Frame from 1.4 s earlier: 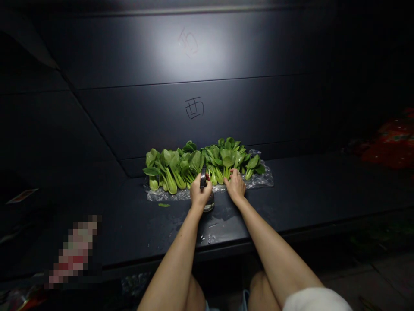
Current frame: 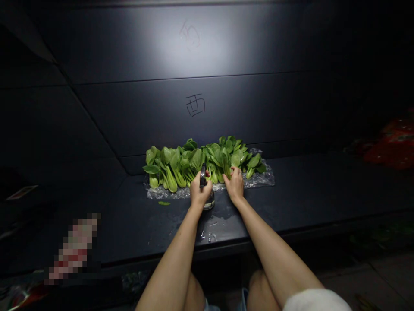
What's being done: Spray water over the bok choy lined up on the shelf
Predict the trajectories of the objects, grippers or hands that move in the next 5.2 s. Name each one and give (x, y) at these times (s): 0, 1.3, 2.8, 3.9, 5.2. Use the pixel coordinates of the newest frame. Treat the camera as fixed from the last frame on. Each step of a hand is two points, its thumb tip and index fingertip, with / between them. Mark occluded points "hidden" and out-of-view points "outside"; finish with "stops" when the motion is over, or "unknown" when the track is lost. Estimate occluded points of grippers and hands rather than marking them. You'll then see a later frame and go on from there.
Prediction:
clear spray bottle with black nozzle: (206, 192) (210, 192) (216, 193) stops
left hand: (209, 181)/(209, 174) (214, 182)/(215, 177) (221, 181)/(221, 177) stops
right hand: (225, 174)/(230, 168) (233, 174)/(230, 174) (248, 175)/(251, 173) (245, 174)/(251, 165) (243, 173)/(245, 169)

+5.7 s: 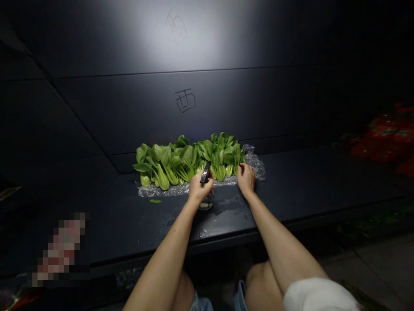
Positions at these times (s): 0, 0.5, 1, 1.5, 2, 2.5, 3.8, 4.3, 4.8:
clear spray bottle with black nozzle: (206, 191) (203, 190) (202, 190) (199, 191) (189, 189) (180, 192) (163, 196) (156, 199) (147, 200)
left hand: (212, 179)/(213, 176) (208, 179)/(208, 175) (206, 179)/(207, 174) (204, 179)/(204, 174) (194, 177)/(193, 172) (184, 178)/(184, 174) (167, 182)/(166, 176) (160, 183)/(159, 177) (150, 184)/(149, 179)
right hand: (240, 168)/(239, 165) (241, 168)/(240, 164) (241, 168)/(239, 165) (240, 168)/(238, 165) (240, 167)/(238, 164) (236, 167)/(233, 162) (211, 171)/(209, 163) (204, 173)/(201, 164) (202, 173)/(199, 165)

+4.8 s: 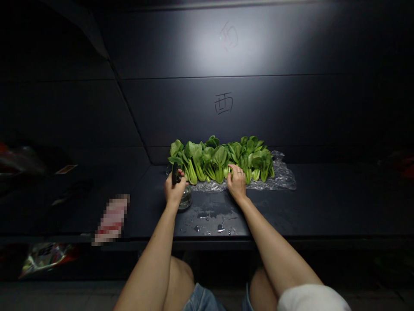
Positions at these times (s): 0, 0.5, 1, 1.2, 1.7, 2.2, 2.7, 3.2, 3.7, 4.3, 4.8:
clear spray bottle with black nozzle: (180, 190) (174, 191) (170, 192) (171, 192) (185, 191) (200, 192) (209, 193) (217, 193) (222, 195) (230, 196) (232, 195)
left hand: (184, 177)/(183, 172) (177, 177)/(176, 173) (172, 178)/(170, 173) (174, 177)/(172, 173) (190, 176)/(188, 173) (205, 180)/(205, 176) (213, 181)/(214, 177) (222, 183)/(223, 178) (227, 184)/(229, 180) (235, 186)/(237, 181) (237, 185)/(238, 181)
right hand: (230, 173)/(227, 165) (229, 174)/(225, 166) (228, 174)/(225, 166) (229, 174)/(226, 166) (232, 174)/(229, 166) (238, 174)/(235, 166) (244, 175)/(241, 166) (250, 175)/(247, 166) (253, 175)/(250, 166) (258, 175)/(255, 167) (261, 176)/(259, 167)

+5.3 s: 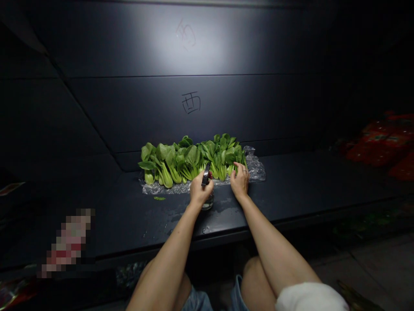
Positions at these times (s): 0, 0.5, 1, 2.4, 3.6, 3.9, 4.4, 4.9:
clear spray bottle with black nozzle: (206, 191) (206, 187) (207, 188) (210, 193) (207, 192) (203, 189) (196, 188) (189, 189)
left hand: (211, 181)/(212, 177) (211, 177)/(212, 172) (210, 178)/(211, 174) (216, 184)/(218, 180) (213, 183)/(215, 177) (209, 179)/(210, 175) (201, 177)/(201, 172) (194, 177)/(193, 172)

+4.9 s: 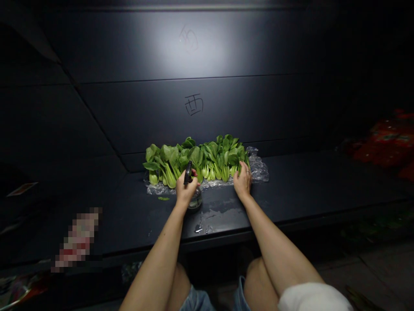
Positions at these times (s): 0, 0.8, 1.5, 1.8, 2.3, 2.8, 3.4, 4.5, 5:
clear spray bottle with black nozzle: (192, 189) (182, 192) (178, 193) (176, 191) (168, 193) (160, 195) (149, 198) (149, 200) (154, 201)
left hand: (197, 177)/(196, 172) (186, 178)/(185, 174) (182, 179)/(181, 174) (179, 178)/(178, 173) (170, 179)/(169, 174) (163, 180)/(162, 176) (150, 183)/(149, 179) (153, 185)/(152, 181) (160, 185)/(159, 180)
right hand: (238, 172)/(239, 161) (230, 171)/(230, 160) (221, 172)/(219, 161) (220, 172)/(218, 161) (214, 173)/(213, 162) (210, 174)/(208, 164) stops

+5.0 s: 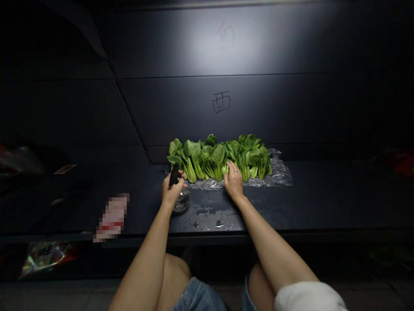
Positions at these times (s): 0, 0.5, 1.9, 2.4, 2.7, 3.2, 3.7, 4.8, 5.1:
clear spray bottle with black nozzle: (179, 192) (184, 193) (207, 191) (216, 191) (217, 192) (223, 192) (229, 192) (234, 189) (234, 188)
left hand: (184, 178)/(183, 173) (190, 182)/(190, 176) (211, 181)/(213, 175) (221, 181)/(222, 176) (222, 182)/(223, 173) (227, 182)/(230, 177) (233, 183)/(235, 178) (240, 180)/(241, 175) (239, 178)/(240, 174)
right hand: (227, 173)/(226, 162) (230, 174)/(228, 163) (241, 173)/(239, 162) (247, 174)/(246, 162) (249, 173)/(249, 162) (250, 173)/(250, 161) (255, 173)/(254, 162) (258, 175)/(258, 163) (258, 174)/(258, 163)

